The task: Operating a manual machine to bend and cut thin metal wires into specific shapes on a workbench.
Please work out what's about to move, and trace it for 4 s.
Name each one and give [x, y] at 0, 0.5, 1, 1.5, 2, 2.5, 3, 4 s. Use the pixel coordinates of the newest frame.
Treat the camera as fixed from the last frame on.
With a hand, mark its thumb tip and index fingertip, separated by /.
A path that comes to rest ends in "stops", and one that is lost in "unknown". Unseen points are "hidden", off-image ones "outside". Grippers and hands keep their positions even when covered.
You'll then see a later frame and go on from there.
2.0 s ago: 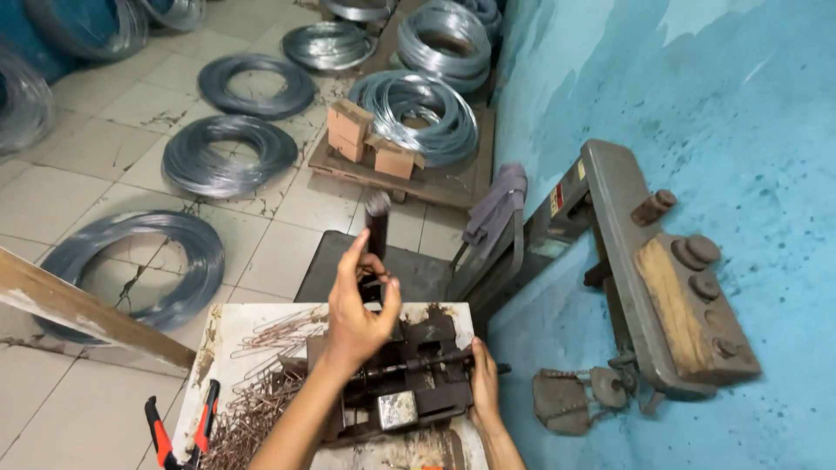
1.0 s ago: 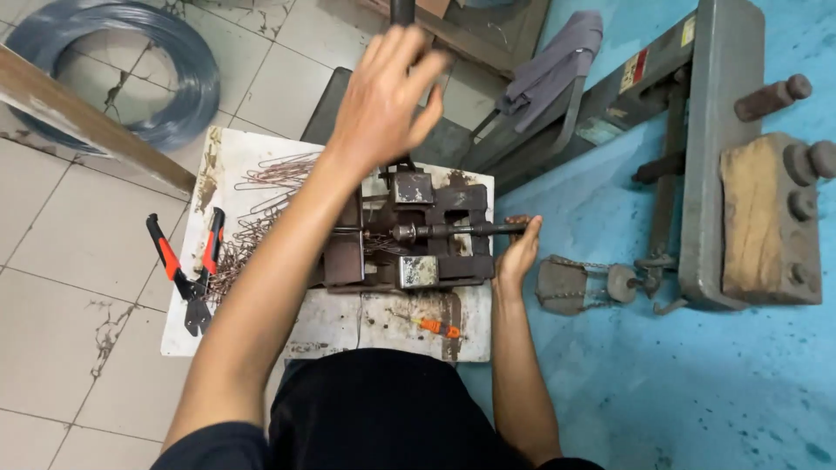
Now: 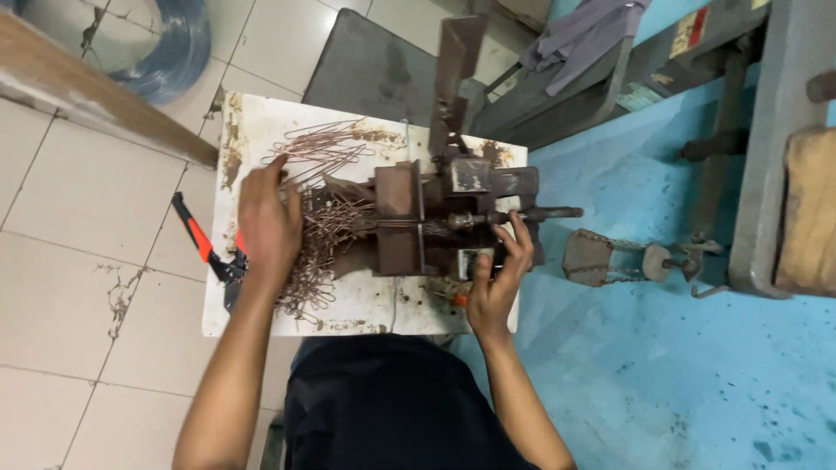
left hand: [292, 184]/[289, 160] [308, 168]/[311, 143] [298, 155]/[305, 135] [290, 193]/[283, 191] [254, 186]/[267, 179] [262, 203]/[273, 201] [278, 167]/[283, 147] [300, 157]/[300, 153]
right hand: [488, 256]/[494, 228] [483, 249]/[485, 224] [486, 245]/[482, 222] [482, 244]/[475, 224] [485, 243]/[475, 223] [461, 237]/[463, 217] [376, 227]/[377, 197] [376, 226]/[381, 191]

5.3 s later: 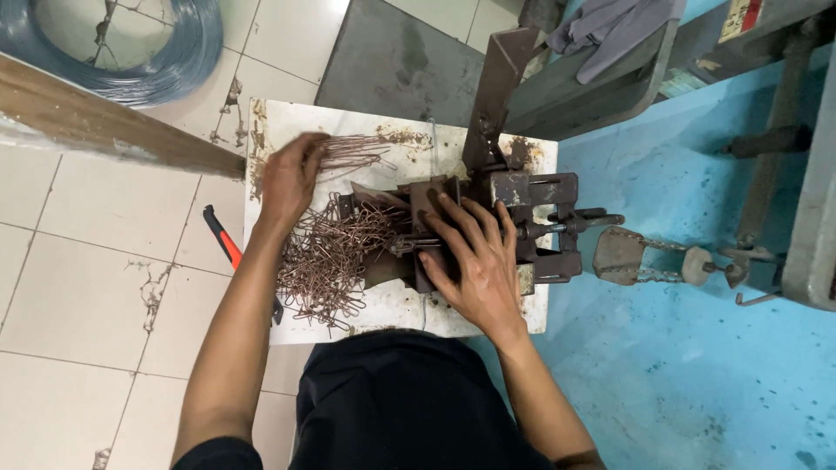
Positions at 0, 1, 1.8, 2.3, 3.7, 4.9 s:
small bunch of copper wire hairpins: [337, 153] [308, 147] [359, 159] [381, 146] [498, 239] [459, 240]
left hand: [323, 151]/[330, 141] [295, 140]/[295, 126] [382, 176]/[342, 136] [342, 177]/[325, 145] [498, 251]/[499, 243] [425, 266]/[440, 247]
right hand: [417, 253]/[423, 219] [423, 257]/[430, 225] [380, 160]/[372, 145] [466, 156]/[441, 135] [525, 259]/[517, 240] [620, 219]/[616, 207]

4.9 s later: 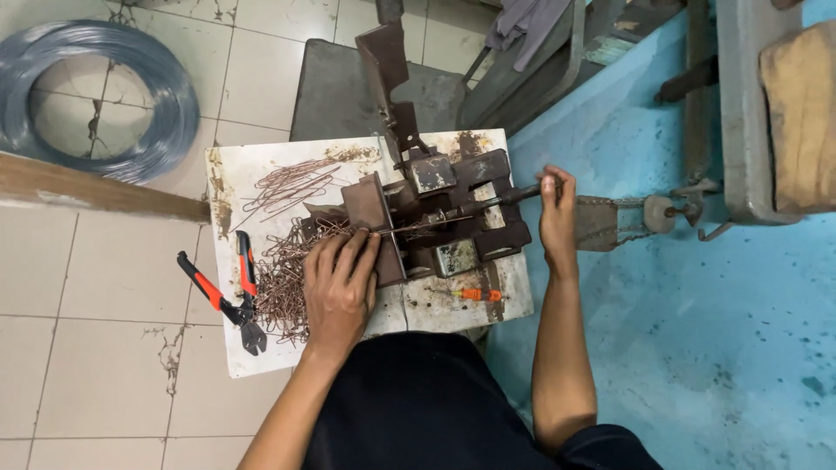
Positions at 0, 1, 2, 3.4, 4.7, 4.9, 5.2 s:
left hand: [369, 261]/[377, 240] [364, 261]/[372, 238] [420, 226]/[417, 221] [371, 278]/[388, 239] [407, 278]/[391, 235] [403, 277]/[389, 231] [399, 272]/[403, 225]
right hand: [547, 178]/[546, 169] [557, 166]/[540, 186] [560, 167]/[541, 184] [446, 229]/[449, 225] [419, 266]/[400, 222] [415, 262]/[400, 221] [422, 262]/[403, 232]

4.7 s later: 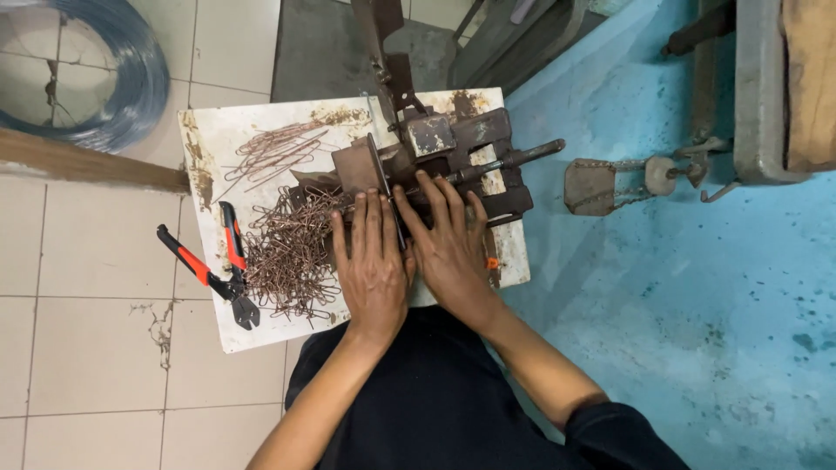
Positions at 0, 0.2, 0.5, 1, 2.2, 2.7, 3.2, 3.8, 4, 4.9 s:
hinged clamp lever with long black handle: [378, 16] [378, 16] [378, 16] [378, 16] [378, 16] [378, 16] [378, 16] [394, 4] [420, 16] [468, 223]
black metal crank handle with shaft: [549, 149] [549, 149] [549, 149] [536, 152] [533, 154] [541, 155] [543, 157] [554, 157] [564, 158] [538, 146]
small bunch of copper wire hairpins: [389, 197] [389, 197] [391, 199] [386, 199] [377, 199] [385, 198] [387, 194] [377, 210] stops
left hand: [404, 249]/[387, 204] [399, 249]/[385, 200] [395, 243]/[399, 193] [398, 242]/[401, 190] [390, 244]/[390, 189] [383, 249]/[398, 192] [411, 243]/[403, 182] outside outside [543, 296]/[509, 293]
right hand: [416, 237]/[396, 191] [413, 232]/[396, 190] [420, 233]/[399, 201] [562, 142]/[541, 131] [547, 153]/[543, 152] [547, 160]/[559, 182] [574, 200]/[603, 187] [615, 186]/[605, 153] [608, 173]/[624, 126] [587, 31]/[590, 13]

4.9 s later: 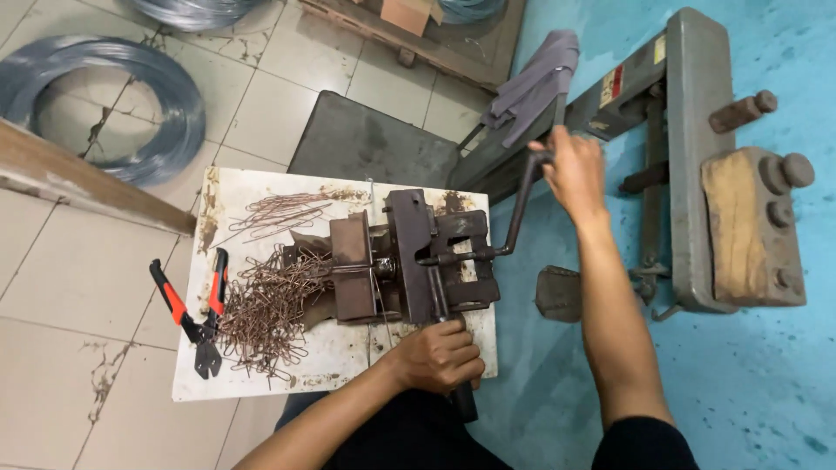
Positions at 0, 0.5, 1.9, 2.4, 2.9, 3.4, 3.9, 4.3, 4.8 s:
hinged clamp lever with long black handle: [436, 295] [437, 308] [436, 304] [435, 306] [433, 307] [431, 313] [433, 308] [430, 305] [432, 300]
black metal crank handle with shaft: [509, 243] [509, 265] [512, 247] [514, 271] [511, 252] [507, 275] [511, 254] [505, 262] [506, 248]
left hand: [494, 373]/[465, 367] [493, 384]/[466, 377] [489, 383]/[472, 372] [490, 388]/[461, 380] [490, 381]/[462, 375] [479, 377]/[453, 380] [493, 380]/[462, 376] [477, 379]/[461, 369] [489, 368]/[465, 363]
right hand: [553, 160]/[555, 148] [507, 337]/[504, 321] [538, 160]/[548, 153] [543, 373]/[531, 348] [548, 169]/[540, 147] [509, 357]/[513, 354] [555, 170]/[548, 151] [486, 294]/[488, 297] [598, 262]/[602, 267]

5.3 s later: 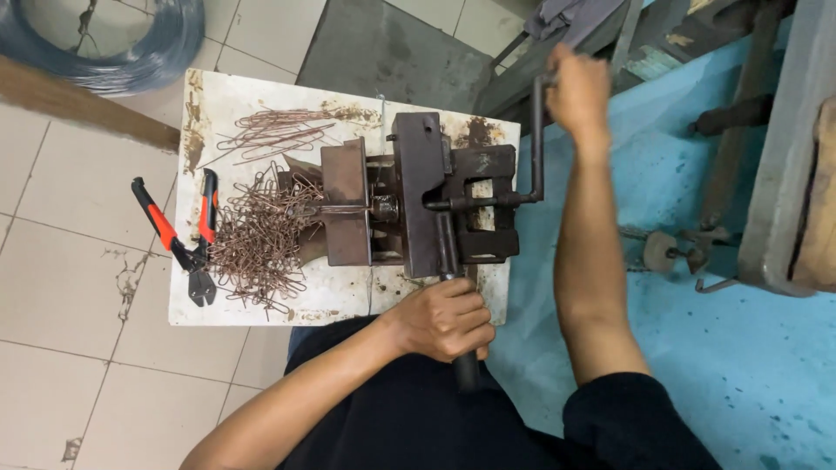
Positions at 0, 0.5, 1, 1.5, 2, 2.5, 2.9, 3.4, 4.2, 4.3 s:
hinged clamp lever with long black handle: [444, 255] [445, 255] [445, 257] [444, 256] [450, 257] [452, 256] [469, 248] [448, 118] [429, 11] [428, 13]
black metal crank handle with shaft: [537, 191] [535, 214] [542, 217] [544, 203] [543, 195] [544, 203] [548, 204] [547, 209] [554, 204] [557, 203]
left hand: [500, 339]/[472, 333] [485, 353]/[472, 336] [498, 341]/[464, 339] [498, 338]/[466, 334] [501, 344]/[473, 337] [491, 328]/[471, 328] [494, 344]/[469, 338] [493, 166]/[477, 171] outside/[447, 20] [485, 33]/[465, 26]
right hand: [562, 92]/[550, 68] [508, 225]/[508, 231] [571, 335]/[567, 319] [632, 272]/[637, 266] [564, 97]/[565, 69] [505, 207]/[499, 180] [538, 208]/[522, 188] [539, 190]/[525, 203] [582, 183]/[556, 193] [582, 182]/[557, 189]

